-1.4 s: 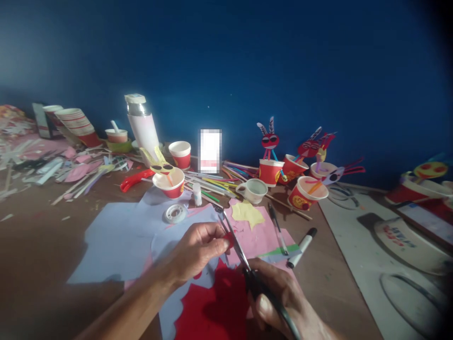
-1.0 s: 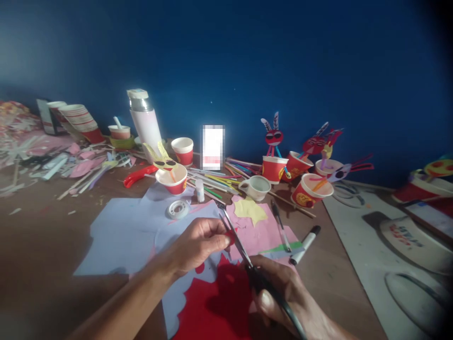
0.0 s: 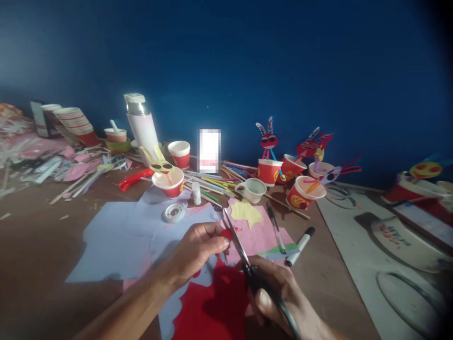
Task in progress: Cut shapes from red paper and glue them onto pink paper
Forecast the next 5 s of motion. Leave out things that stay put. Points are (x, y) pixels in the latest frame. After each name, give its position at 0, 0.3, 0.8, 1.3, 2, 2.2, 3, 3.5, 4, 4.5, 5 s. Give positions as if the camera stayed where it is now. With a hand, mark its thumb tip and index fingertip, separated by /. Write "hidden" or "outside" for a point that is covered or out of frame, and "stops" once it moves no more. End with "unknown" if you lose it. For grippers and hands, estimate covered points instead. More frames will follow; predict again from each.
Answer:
black-handled scissors: (250, 271) (249, 271) (250, 273) (249, 275) (249, 274) (250, 275) (250, 279) (252, 271) (251, 254) (258, 246) (255, 247)
small red paper circle: (226, 235) (226, 237) (226, 238) (223, 240) (225, 239) (226, 240) (223, 243) (223, 240) (223, 225) (223, 225) (235, 243)
left hand: (229, 243)/(229, 249) (229, 245)/(229, 251) (229, 246)/(228, 252) (224, 247)/(222, 253) (224, 243)/(223, 250) (223, 245)/(221, 252) (221, 248)/(219, 252) (222, 243)/(219, 249) (223, 225)/(222, 239) (221, 224)/(222, 238) (233, 242)/(227, 257)
right hand: (256, 294)/(237, 278) (258, 299)/(236, 271) (257, 301)/(235, 268) (254, 303)/(234, 273) (256, 301)/(236, 270) (258, 307)/(235, 278) (257, 307)/(237, 290) (261, 295)/(243, 288) (255, 269)/(247, 247) (279, 259)/(265, 249) (263, 249)/(253, 247)

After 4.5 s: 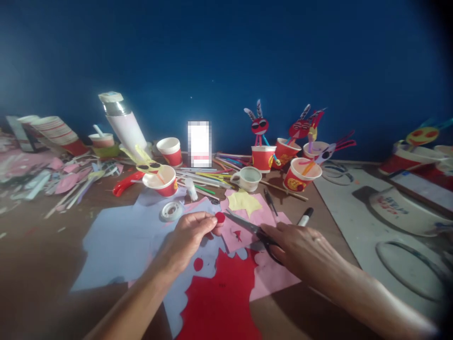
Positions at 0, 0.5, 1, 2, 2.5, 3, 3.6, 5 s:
black-handled scissors: (259, 233) (255, 233) (250, 227) (254, 241) stops
small red paper circle: (219, 218) (233, 234) hidden hidden hidden (217, 253) hidden hidden
left hand: (217, 217)/(219, 230) (231, 233)/(226, 249) (210, 224)/(214, 233) unknown
right hand: (279, 243)/(265, 235) (261, 236)/(252, 235) (251, 247)/(247, 257) (225, 284)/(232, 287) (237, 247)/(240, 266) (226, 254)/(229, 271) (240, 235)/(237, 234) (219, 218)/(219, 222)

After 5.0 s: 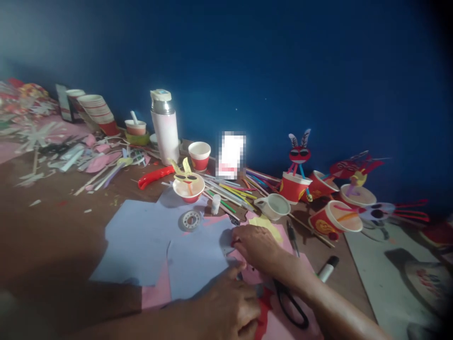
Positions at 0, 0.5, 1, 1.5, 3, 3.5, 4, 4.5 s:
small red paper circle: hidden hidden hidden hidden (201, 304) (250, 267) (216, 265) (153, 275)
left hand: (257, 326)/(250, 324) (257, 326)/(247, 324) (255, 322)/(248, 325) (251, 323)/(245, 324) (183, 310)/(176, 326) (245, 265)/(237, 278) (211, 265)/(204, 277) (141, 285)/(135, 298)
right hand: (238, 241)/(236, 244) (229, 251)/(225, 247) (244, 244)/(239, 247) (231, 247)/(229, 246) outside/(204, 337) (274, 245)/(266, 243) (270, 243)/(266, 247) (197, 317)/(206, 319)

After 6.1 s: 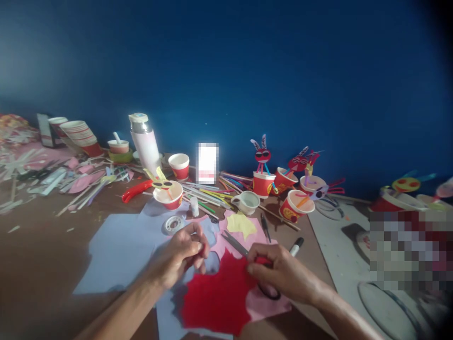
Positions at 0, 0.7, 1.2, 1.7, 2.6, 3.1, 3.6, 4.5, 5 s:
black-handled scissors: (246, 254) (246, 254) (246, 254) (254, 260) (261, 239) (248, 246) (249, 245) (250, 247) (251, 254)
large red paper sheet: (221, 295) (232, 226) (214, 245) (181, 220) (169, 223) (183, 228) (188, 232) (189, 230) hidden
left hand: (203, 244)/(200, 236) (186, 220)/(195, 234) (189, 256)/(199, 258) (190, 250)/(189, 235) (177, 248)/(177, 239) (192, 241)/(182, 245) (197, 245)/(183, 238) (194, 239)/(186, 245) unknown
right hand: (253, 268)/(255, 275) (265, 220)/(267, 229) (246, 233)/(251, 241) (257, 250)/(254, 244) (261, 251)/(250, 240) (263, 274)/(241, 256) (264, 270)/(246, 258) (254, 269)/(242, 256) (264, 267)/(253, 258)

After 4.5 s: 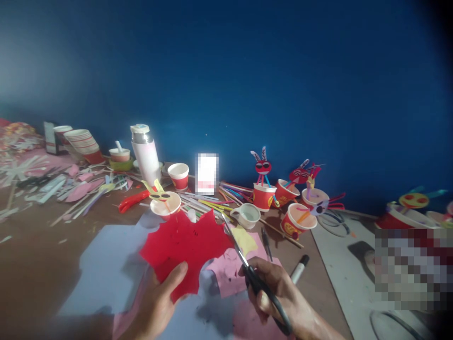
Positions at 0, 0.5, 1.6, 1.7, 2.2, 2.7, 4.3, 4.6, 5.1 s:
black-handled scissors: (249, 271) (250, 277) (256, 283) (256, 283) (262, 279) (265, 273) (258, 284) stops
large red paper sheet: (184, 248) hidden (183, 277) (183, 277) (183, 277) (183, 277) (183, 277) (183, 277) (182, 297)
red paper offcut: hidden hidden (234, 260) (234, 260) (239, 252) hidden hidden hidden hidden
right hand: (253, 299)/(240, 280) (265, 293)/(253, 280) (265, 294)/(261, 286) (263, 297)/(261, 288) (267, 300)/(261, 288) (270, 296)/(262, 282) (237, 292)/(232, 289) (205, 324)/(199, 291) (208, 293)/(207, 289)

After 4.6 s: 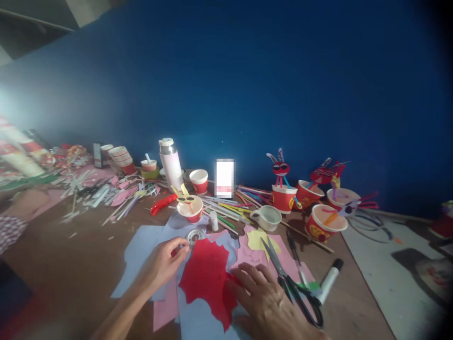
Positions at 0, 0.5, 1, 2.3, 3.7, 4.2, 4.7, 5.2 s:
large red paper sheet: (209, 278) (210, 290) (212, 293) (250, 277) (246, 277) stops
left hand: (188, 247)/(190, 248) (193, 258)/(196, 258) (206, 310)/(212, 314) (228, 244)/(248, 252) (245, 267)/(240, 272) unknown
right hand: (234, 317)/(226, 285) (234, 288)/(233, 285) (223, 269)/(223, 258) (249, 269)/(245, 267) (247, 269)/(244, 275) (251, 273)/(247, 276) (262, 290)/(248, 294) (254, 263)/(251, 265)

